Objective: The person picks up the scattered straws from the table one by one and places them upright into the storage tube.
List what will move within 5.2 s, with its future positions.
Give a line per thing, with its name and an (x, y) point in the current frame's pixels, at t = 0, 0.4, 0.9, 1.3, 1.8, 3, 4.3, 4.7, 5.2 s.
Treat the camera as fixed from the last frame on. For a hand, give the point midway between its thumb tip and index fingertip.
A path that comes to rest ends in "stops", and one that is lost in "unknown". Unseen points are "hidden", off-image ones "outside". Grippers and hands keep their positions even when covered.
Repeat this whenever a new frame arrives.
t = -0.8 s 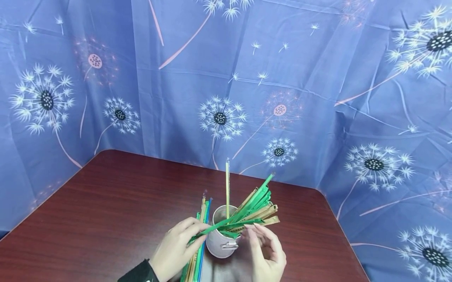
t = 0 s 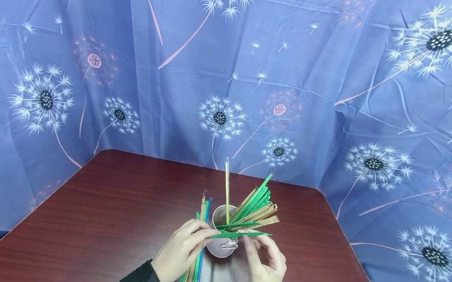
green wrapped straw: (233, 235) (241, 233) (262, 227) (256, 227) (246, 228) (240, 224) stops
green wrapped straw: (190, 255) (190, 255) (190, 255) (192, 246) (186, 247) (186, 235) (233, 230) (252, 225) (255, 225)
left hand: (218, 236) (207, 225) (196, 250) (193, 257) (186, 251) (186, 241) (211, 226) (199, 245) (196, 261)
right hand: (249, 235) (263, 236) (282, 235) (274, 233) (260, 233) (254, 234) (251, 233) (272, 234) (276, 233)

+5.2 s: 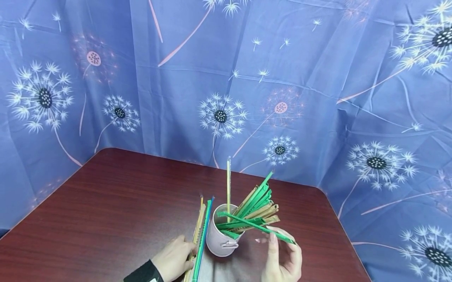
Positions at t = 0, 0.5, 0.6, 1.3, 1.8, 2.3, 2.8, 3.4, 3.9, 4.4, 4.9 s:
green wrapped straw: (256, 226) (245, 226) (243, 226) (240, 227) (241, 226) (240, 223) (240, 223) (240, 223) hidden hidden hidden
orange straw in clear wrapper: (196, 237) (192, 237) (192, 237) (194, 237) (195, 232) (206, 212) (228, 215) (244, 229) (258, 229) (269, 231) (255, 228)
brown paper-wrapped straw: (196, 244) (196, 244) (196, 244) (196, 244) (196, 244) (196, 244) (196, 244) (196, 244) (196, 244) (190, 233) (189, 233)
left hand: (197, 261) (189, 254) (189, 252) (191, 244) (190, 242) (198, 233) (206, 229) (213, 232) (197, 234) (184, 247) (183, 245)
right hand: (277, 233) (261, 229) (259, 229) (253, 229) (257, 232) (253, 229) (252, 225) (254, 231) (275, 232) (285, 233) (265, 230)

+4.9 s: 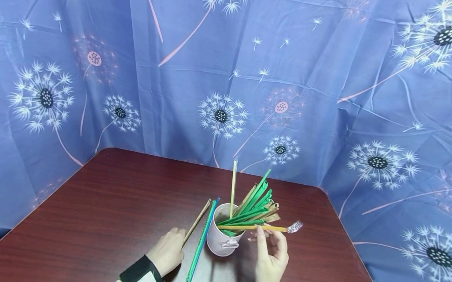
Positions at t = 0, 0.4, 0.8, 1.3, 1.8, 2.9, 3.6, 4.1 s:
brown paper-wrapped straw: (189, 233) (198, 223) (206, 209) (228, 213) (241, 231) (265, 229) (254, 229) (245, 229)
left hand: (184, 245) (191, 238) (198, 230) (211, 231) (217, 235) (205, 256) (195, 253) (190, 255)
right hand: (265, 230) (261, 229) (263, 232) (255, 231) (252, 234) (282, 234) (267, 231) (254, 231)

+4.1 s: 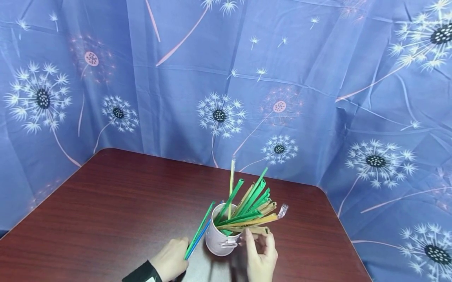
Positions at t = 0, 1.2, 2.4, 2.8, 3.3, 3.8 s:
green wrapped straw: (196, 237) (224, 217) (264, 231) (255, 229) (246, 228) (247, 222)
blue straw in clear wrapper: (196, 244) (193, 248) (193, 248) (194, 244) (197, 226) (205, 216)
left hand: (189, 256) (204, 234) (196, 244) (189, 253) (186, 248) (191, 243)
right hand: (252, 231) (249, 229) (280, 234) (269, 231) (256, 230) (257, 229)

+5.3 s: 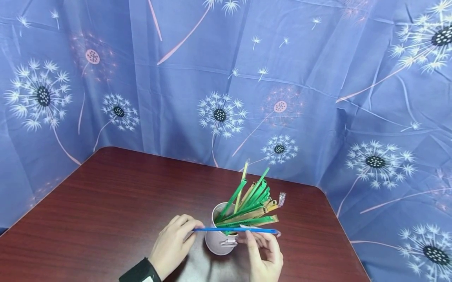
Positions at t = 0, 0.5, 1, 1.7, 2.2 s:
blue straw in clear wrapper: (235, 230) (245, 229) (270, 227) (265, 228) hidden
left hand: (201, 231) (208, 230) (214, 229) (224, 222) unknown
right hand: (252, 233) (264, 232) (294, 231) (285, 230) unknown

